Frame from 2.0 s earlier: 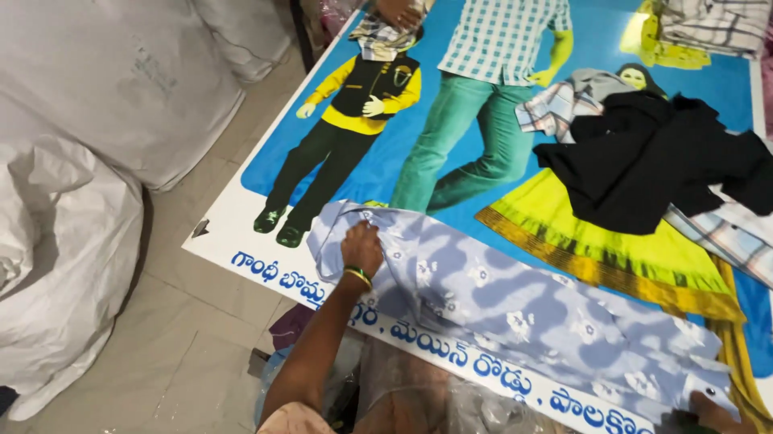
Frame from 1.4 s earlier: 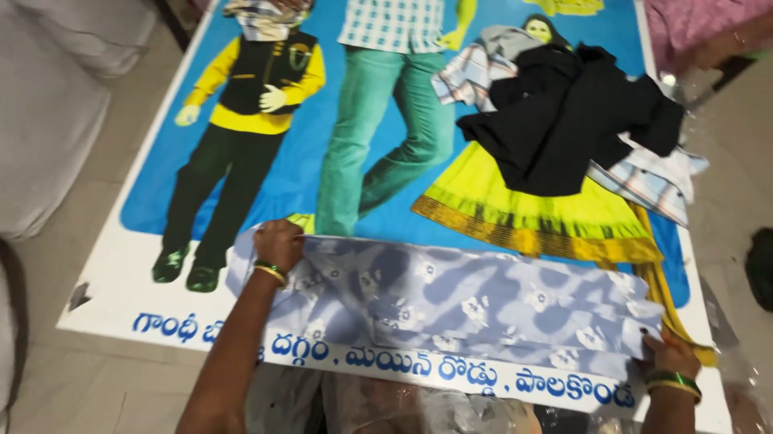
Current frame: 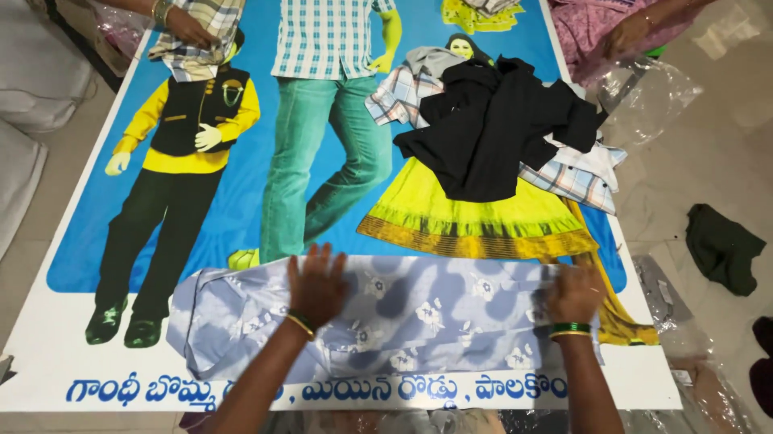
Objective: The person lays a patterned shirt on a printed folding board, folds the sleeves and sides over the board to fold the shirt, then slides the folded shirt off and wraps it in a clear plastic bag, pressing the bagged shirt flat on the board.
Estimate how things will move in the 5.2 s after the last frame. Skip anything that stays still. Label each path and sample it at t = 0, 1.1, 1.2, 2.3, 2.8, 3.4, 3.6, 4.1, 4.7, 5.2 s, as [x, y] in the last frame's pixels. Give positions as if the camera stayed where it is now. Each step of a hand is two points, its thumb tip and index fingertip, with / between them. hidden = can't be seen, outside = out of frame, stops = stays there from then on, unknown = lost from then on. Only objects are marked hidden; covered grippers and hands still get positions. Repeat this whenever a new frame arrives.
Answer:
light blue floral shirt: [380, 316] [380, 316] [380, 316] [389, 301] [347, 320] [348, 326] [352, 324] [363, 309] [369, 312] [362, 312]
left hand: [342, 285]/[333, 254] [368, 348]/[334, 308] [367, 348]/[334, 311] [373, 390]/[358, 343] [392, 304]/[402, 292] [416, 308]/[415, 296] [432, 292]/[431, 282] [377, 293]/[378, 274] [380, 302]/[380, 287] [377, 299]/[369, 293]
right hand: [556, 281]/[566, 265] [466, 341]/[481, 313] [484, 339]/[494, 315] [565, 286]/[578, 293] [422, 308]/[432, 294] [393, 430]/[381, 413] [403, 400]/[396, 386] [424, 336]/[420, 321] [436, 342]/[439, 329] [447, 374]/[444, 369]

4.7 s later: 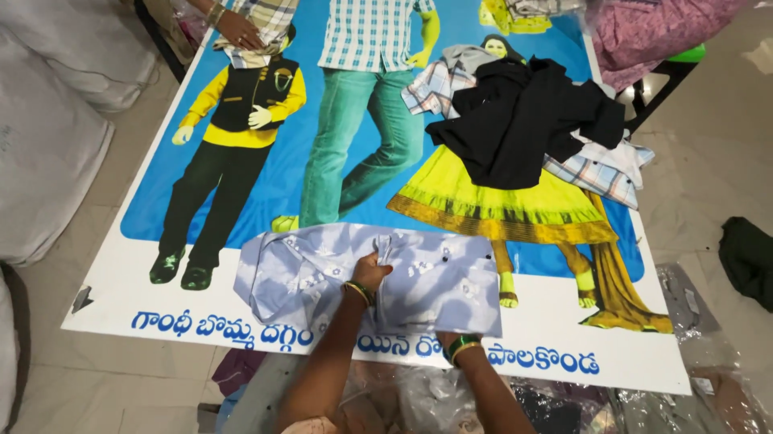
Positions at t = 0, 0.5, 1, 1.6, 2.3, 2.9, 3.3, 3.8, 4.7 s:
light blue floral shirt: [380, 280] [374, 279] [367, 274] [363, 278] [388, 274] [361, 278] [363, 284] [361, 281] [395, 259]
left hand: [390, 270]/[392, 257] [389, 269]/[382, 264] [407, 284]/[396, 253] [419, 290]/[410, 256] [442, 262]/[432, 251] [309, 253]/[316, 252] [322, 261]/[307, 255] [312, 253]/[312, 251] [326, 239]/[338, 239]
right hand: [442, 316]/[445, 305] [448, 334]/[446, 331] [449, 305]/[459, 277] [470, 290]/[470, 283] [454, 252]/[464, 232] [305, 295]/[302, 278] [373, 295]/[389, 267] [424, 273]/[430, 279] [431, 292]/[420, 283]

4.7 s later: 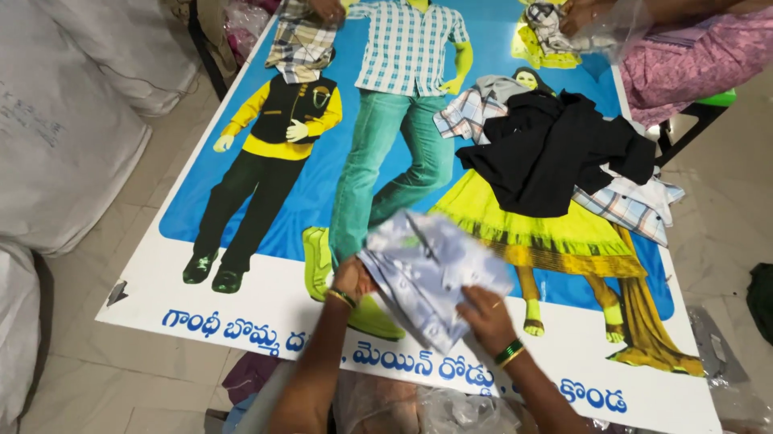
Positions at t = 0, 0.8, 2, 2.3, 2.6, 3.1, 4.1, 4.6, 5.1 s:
light blue floral shirt: [432, 277] [438, 290] [438, 290] [441, 290] [438, 296] [438, 290] [436, 291] [439, 295] [443, 294]
left hand: [362, 252]/[373, 254] [407, 339]/[399, 341] [409, 322]/[408, 328] [412, 333]/[411, 336] [411, 340]/[413, 339] [398, 324]/[400, 327] [401, 320]/[403, 320] [400, 311]/[403, 313] [406, 304]/[406, 306]
right hand: [470, 314]/[461, 304] [437, 359]/[431, 334] [477, 333]/[496, 325] [478, 336]/[495, 326] [478, 338]/[485, 334] [492, 332]/[494, 336] [485, 315]/[492, 320] stops

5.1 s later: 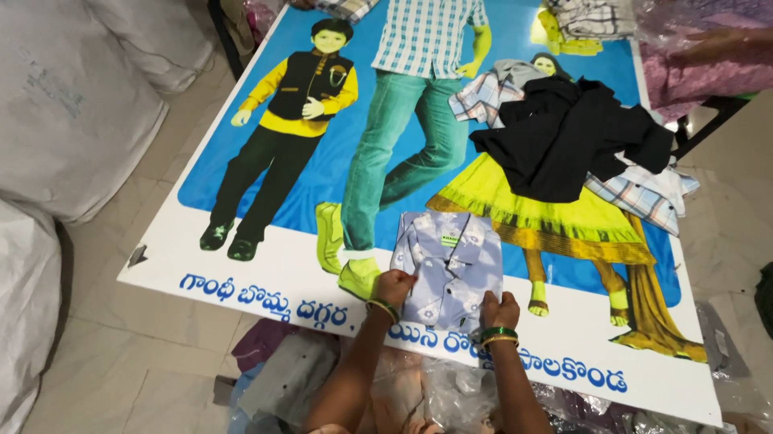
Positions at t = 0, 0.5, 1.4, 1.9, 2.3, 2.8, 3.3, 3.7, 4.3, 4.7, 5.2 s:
light blue floral shirt: [447, 269] [443, 270] [437, 264] [435, 262] [432, 260] [431, 260] [431, 258] [431, 256] [432, 256] [430, 255] [424, 258]
left hand: [411, 277]/[410, 279] [402, 274]/[400, 276] [387, 285]/[384, 292] [384, 295]/[381, 299] [390, 289]/[388, 292] [401, 269]/[388, 270] [409, 230]/[425, 217] [415, 228]/[421, 221] [420, 226]/[425, 220] [441, 246]/[440, 234] [439, 282]/[432, 240]
right hand: [488, 292]/[491, 299] [482, 296]/[487, 304] [477, 320]/[485, 314] [472, 322]/[482, 320] [474, 306]/[481, 303] [474, 274]/[491, 262] [446, 243]/[438, 233] [447, 234]/[446, 228] [450, 227]/[457, 228] [445, 230]/[451, 224] [443, 237]/[455, 216]

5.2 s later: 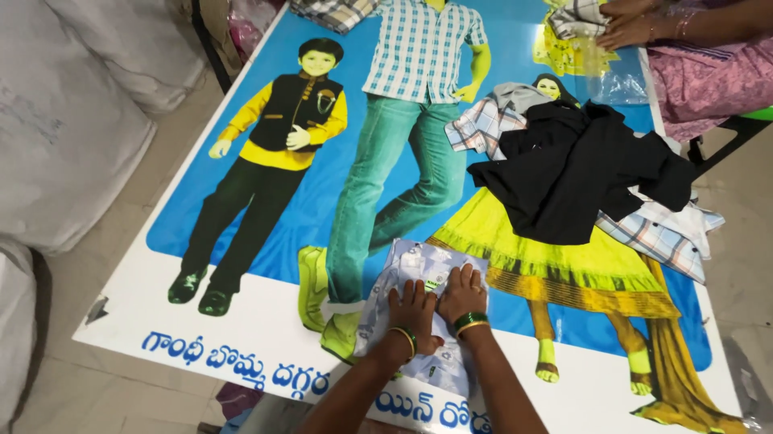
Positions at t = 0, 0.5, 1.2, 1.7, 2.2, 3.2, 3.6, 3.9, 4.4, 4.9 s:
light blue floral shirt: [423, 313] [423, 313] [423, 313] [423, 313] [419, 316] [427, 310] [429, 315] [432, 322] [461, 315] [455, 322]
left hand: [439, 343]/[431, 293] [442, 344]/[430, 298] [440, 337]/[430, 292] [460, 415]/[464, 375] [455, 414]/[455, 382] [409, 389]/[403, 351] [415, 390]/[401, 358] [418, 391]/[424, 362] [427, 318]/[419, 290] [433, 331]/[417, 301]
right hand: [443, 289]/[457, 265] [398, 284]/[399, 255] [436, 302]/[454, 272] [437, 299]/[453, 269] [442, 300]/[452, 270] [391, 255]/[398, 242] [410, 251]/[416, 245] [467, 288]/[483, 264] [488, 321]/[505, 301] [468, 321]/[477, 300]

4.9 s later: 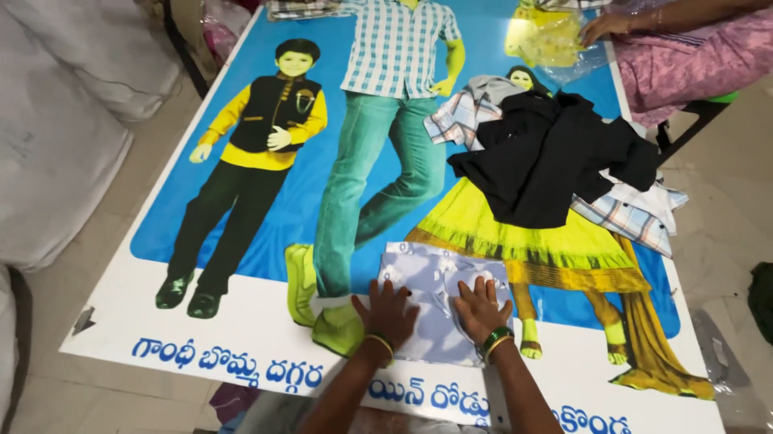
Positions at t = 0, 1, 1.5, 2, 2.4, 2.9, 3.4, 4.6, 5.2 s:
light blue floral shirt: [440, 303] [442, 302] [445, 297] [443, 300] [443, 300] [445, 301] [445, 301] [445, 301] [427, 314]
left hand: [418, 312]/[402, 284] [448, 279]/[444, 277] [441, 279]/[442, 282] [447, 278]/[449, 270] [445, 301]/[449, 294] [431, 299]/[440, 281] [441, 295]/[427, 252] [425, 326]/[409, 292] [405, 350]/[399, 347]
right hand: [452, 301]/[460, 281] [469, 304]/[470, 301] [465, 310]/[466, 300] [463, 300]/[466, 298] [459, 301]/[461, 298] [442, 328]/[445, 301] [456, 280]/[470, 253] [462, 317]/[484, 290] [487, 295]/[493, 281]

